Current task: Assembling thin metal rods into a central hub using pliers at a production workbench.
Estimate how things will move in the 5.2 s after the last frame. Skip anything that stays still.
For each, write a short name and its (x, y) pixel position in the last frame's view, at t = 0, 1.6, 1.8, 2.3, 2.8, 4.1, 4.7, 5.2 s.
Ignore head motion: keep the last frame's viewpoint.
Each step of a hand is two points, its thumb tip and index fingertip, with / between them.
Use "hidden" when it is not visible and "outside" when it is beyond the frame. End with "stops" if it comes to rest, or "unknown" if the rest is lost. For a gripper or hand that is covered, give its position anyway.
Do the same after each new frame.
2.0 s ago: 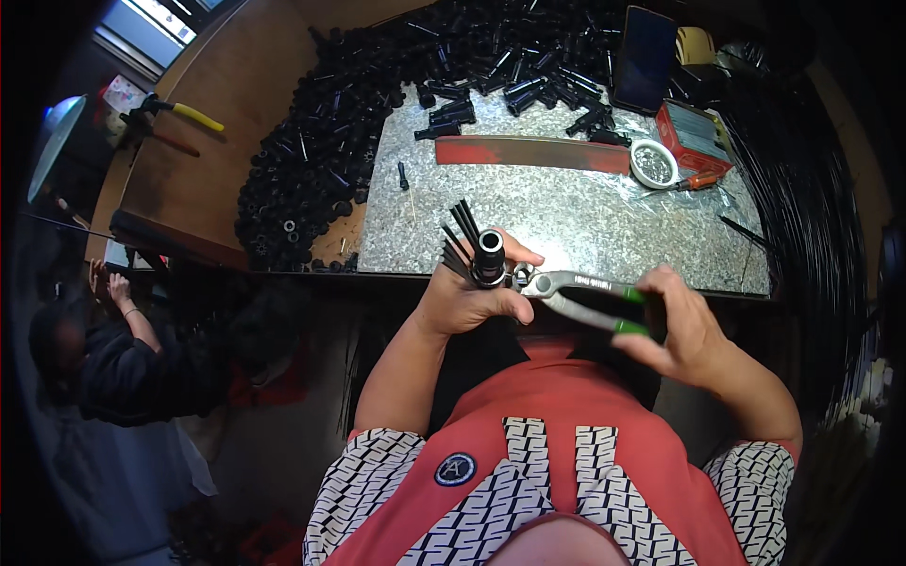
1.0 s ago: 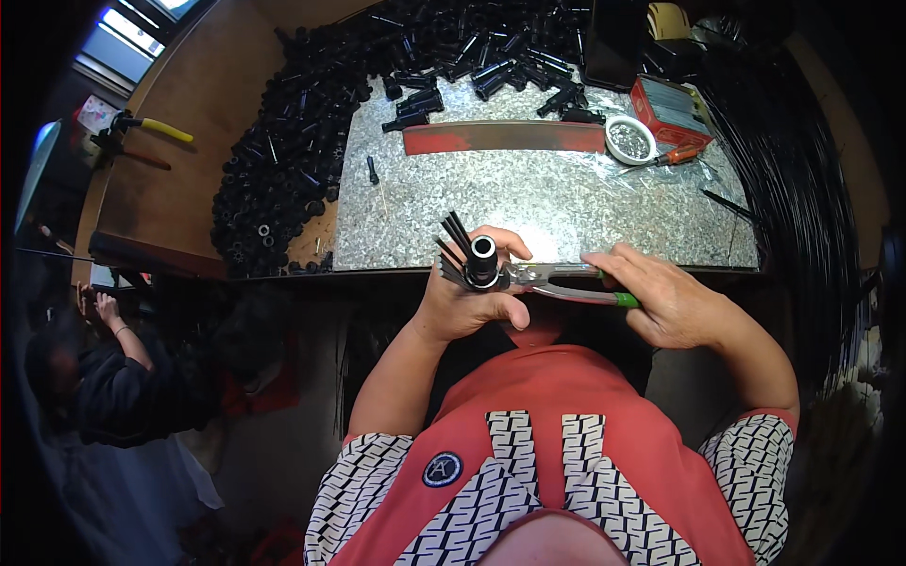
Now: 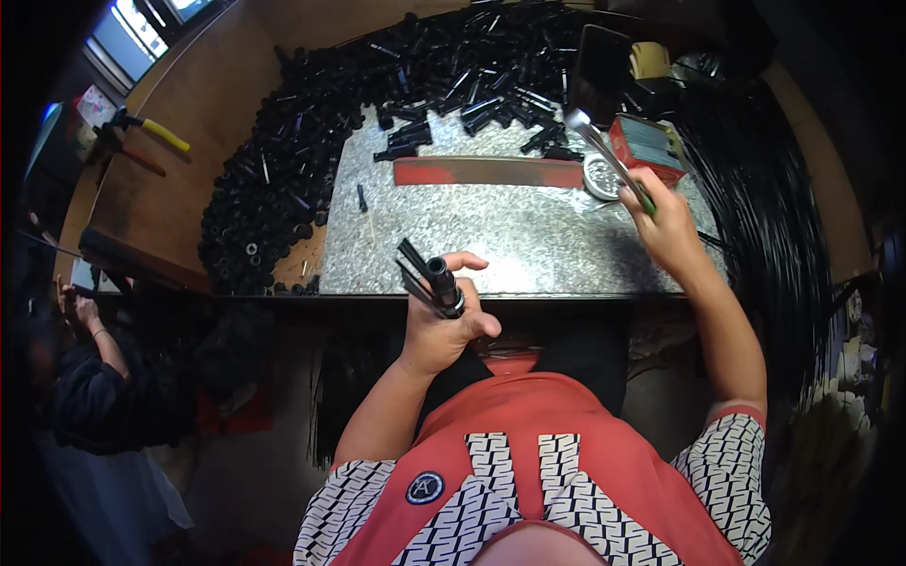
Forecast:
green-handled pincers: (613, 163) (571, 152) (572, 143) (527, 226) (515, 264) (477, 245) (490, 319) (499, 311)
bundle of black umbrella ribs with runner: (432, 283) (447, 284) (449, 286) (469, 281) (465, 285) (422, 294) (385, 298) (396, 291)
left hand: (502, 327)/(477, 262) (512, 318)/(485, 261) (513, 320)/(486, 263) (531, 319)/(494, 249) (528, 326)/(488, 256) (475, 351)/(471, 251) (429, 351)/(458, 288) (461, 349)/(473, 286)
right hand: (624, 196)/(630, 187) (608, 179)/(613, 171) (598, 184)/(599, 178) (506, 286)/(500, 275) (501, 299)/(499, 287) (467, 317)/(482, 294) (563, 334)/(519, 292) (570, 308)/(530, 277)

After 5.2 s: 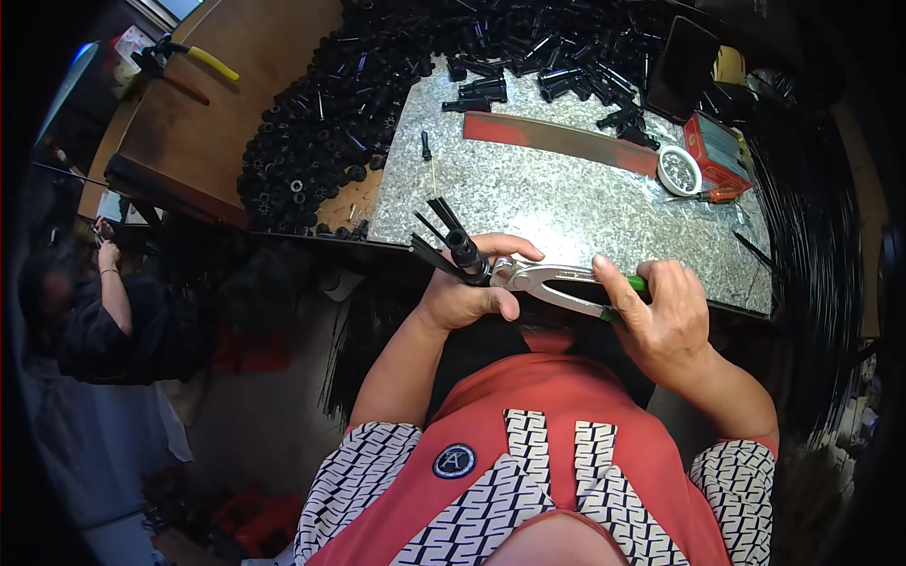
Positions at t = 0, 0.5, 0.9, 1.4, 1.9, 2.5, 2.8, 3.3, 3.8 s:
green-handled pincers: (566, 289) (565, 287) (569, 304) (566, 305) (637, 215) (675, 232) stops
bundle of black umbrella ribs with runner: (454, 250) (457, 245) (459, 259) (463, 265) (405, 249) (699, 315) (714, 312) (607, 282) (621, 283)
left hand: (517, 323)/(535, 257) (538, 305)/(527, 237) (523, 328)/(530, 255) (541, 302)/(530, 265) (282, 237)/(387, 179) (587, 372)/(622, 380) (623, 378)/(632, 317) (669, 213)/(599, 77) (650, 202)/(650, 189)
right hand: (628, 298)/(600, 259) (619, 318)/(593, 260) (637, 324)/(608, 277) (628, 337)/(601, 284) (644, 288)/(650, 251) (844, 337)/(819, 303) (864, 323)/(842, 303) (564, 315)/(579, 316) (628, 266)/(617, 239)

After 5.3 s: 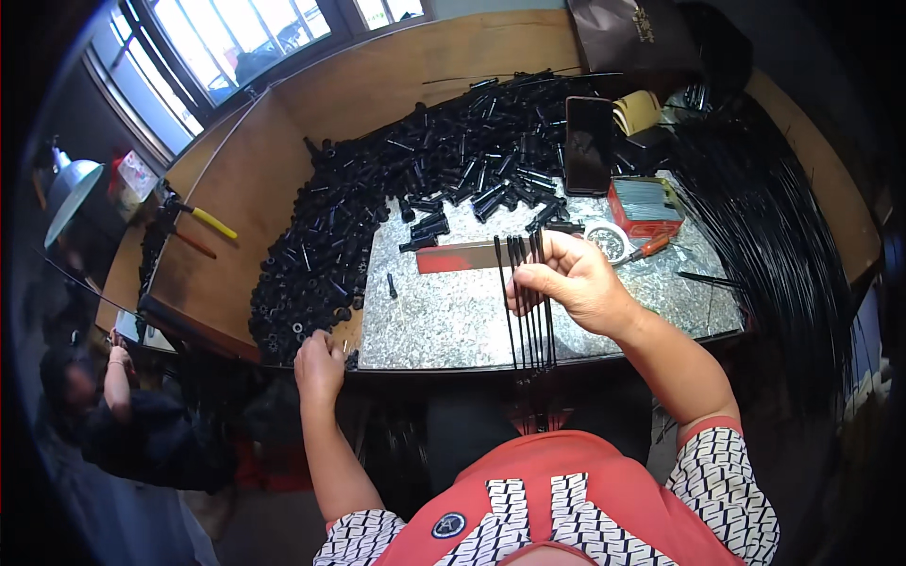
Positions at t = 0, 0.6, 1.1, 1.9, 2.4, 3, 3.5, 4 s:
bundle of black umbrella ribs with runner: (534, 347) (510, 357) (512, 357) (509, 359) (512, 356) (513, 369) (479, 326) (502, 359)
small round black plastic hub: hidden (443, 258) (459, 260) (461, 267) (456, 274) (458, 295) (420, 269) (437, 303)
left hand: (335, 348)/(331, 344) (430, 273)/(440, 239) (453, 280)/(460, 233) (455, 285)/(458, 248) (452, 293)/(454, 249) (442, 308)/(459, 268) (442, 287)/(425, 244) (461, 320)/(462, 283)
right hand: (521, 269)/(522, 272) (491, 302)/(498, 305) (492, 291)/(494, 296) (482, 297)/(484, 308) (480, 305)/(476, 316) (477, 325)/(473, 335) (449, 321)/(476, 298) (463, 344)/(491, 326)

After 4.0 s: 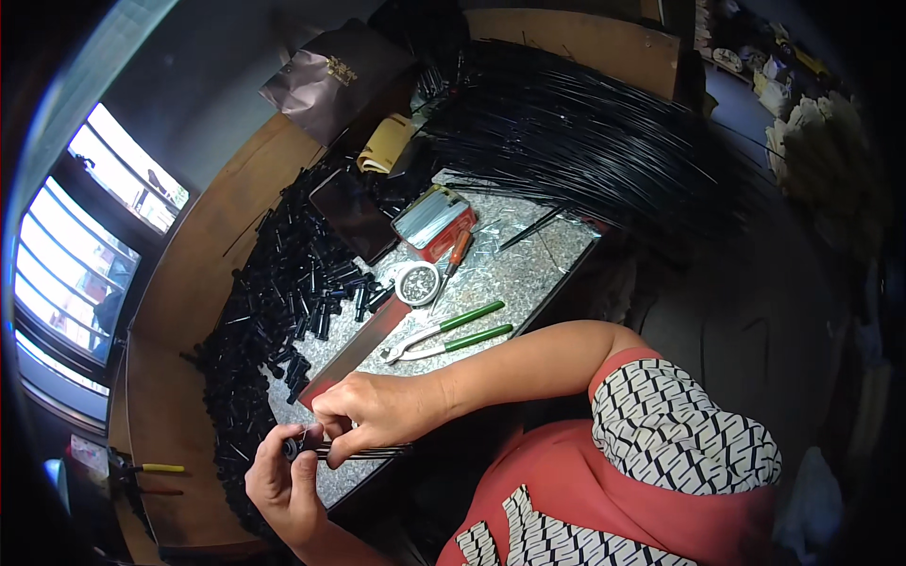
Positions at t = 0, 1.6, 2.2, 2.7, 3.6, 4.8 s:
green-handled pincers: (446, 335) (423, 359) (430, 385) (483, 439) (464, 417) (397, 281)
bundle of black umbrella ribs with runner: (371, 451) (385, 452) (391, 453) (399, 473) (400, 467) (408, 474)
small round black plastic hub: (292, 449) (375, 446) (384, 449) (395, 471) (394, 464) (403, 471)
left hand: (315, 448)/(298, 424) (404, 429)/(368, 430) (419, 426)/(385, 428) (438, 485)/(417, 452) (438, 478)/(409, 435) (450, 471)/(395, 431)
right hand: (338, 460)/(349, 433) (445, 354)/(429, 339) (436, 368)/(436, 362) (518, 462)/(497, 442) (504, 394)/(453, 404) (426, 276)/(428, 264)

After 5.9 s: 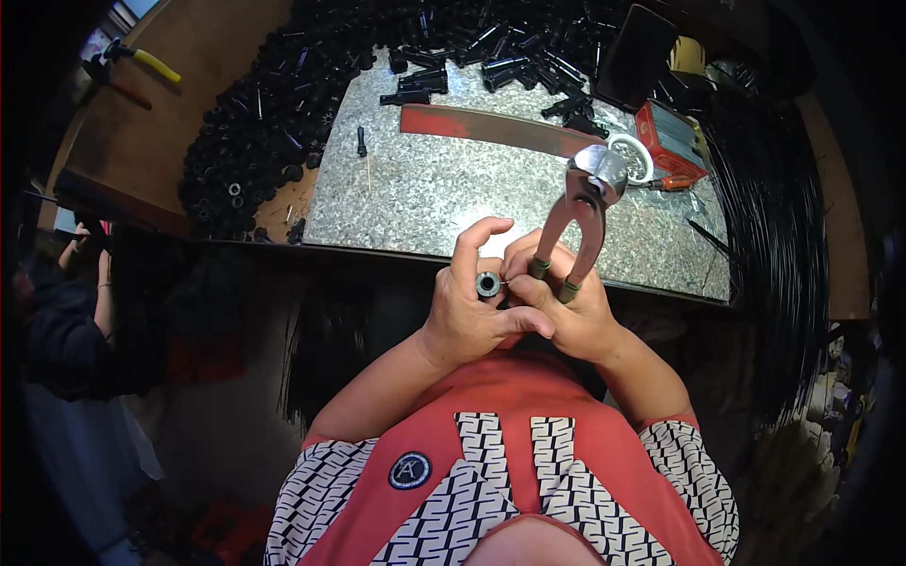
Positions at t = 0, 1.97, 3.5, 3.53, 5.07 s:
green-handled pincers: (576, 219) (561, 326) (530, 293) (531, 294) (600, 227)
bundle of black umbrella ribs with runner: (488, 293) (478, 296) (449, 279) (449, 279) hidden
small round black plastic hub: (487, 284) (476, 286) (443, 270) (443, 270) hidden
left hand: (549, 335)/(498, 221) (542, 335)/(485, 220) (515, 310)/(459, 221) (516, 308)/(458, 220) unknown
right hand: (515, 284)/(514, 280) (498, 294)/(504, 278) (588, 310)/(562, 262) (586, 314)/(561, 262) (602, 266)/(620, 215)

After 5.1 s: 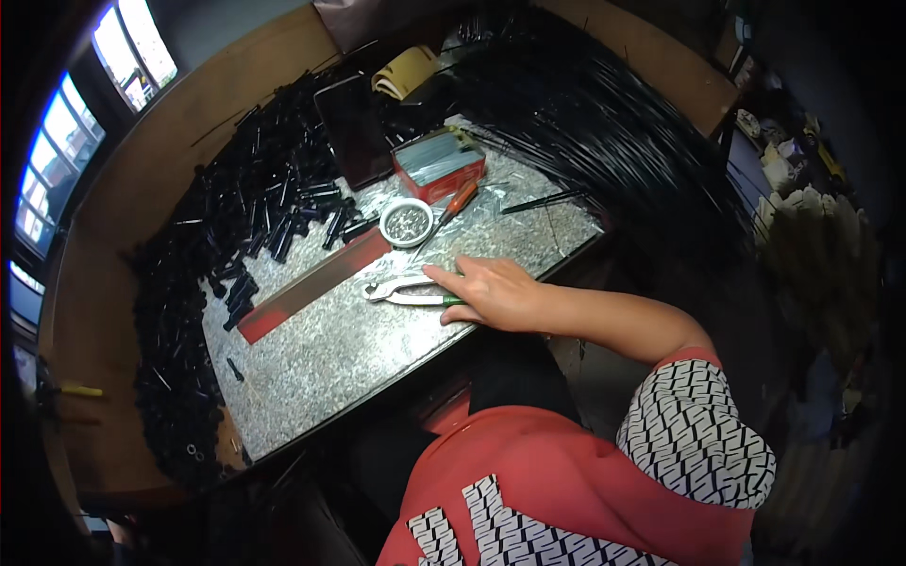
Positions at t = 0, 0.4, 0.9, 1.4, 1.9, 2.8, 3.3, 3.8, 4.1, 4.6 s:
green-handled pincers: (429, 291) (448, 274) stops
loose bundle of black umbrella ribs: hidden hidden hidden hidden (608, 44) outside outside (191, 167) (169, 215) (192, 248)
right hand: (454, 319)/(435, 268) (578, 143)/(576, 122) (652, 90)/(652, 82) (649, 110)/(655, 102) (644, 73)/(659, 70) outside outside/(543, 7) (309, 143)/(326, 125) (254, 200)/(261, 175) (330, 287)/(316, 223)

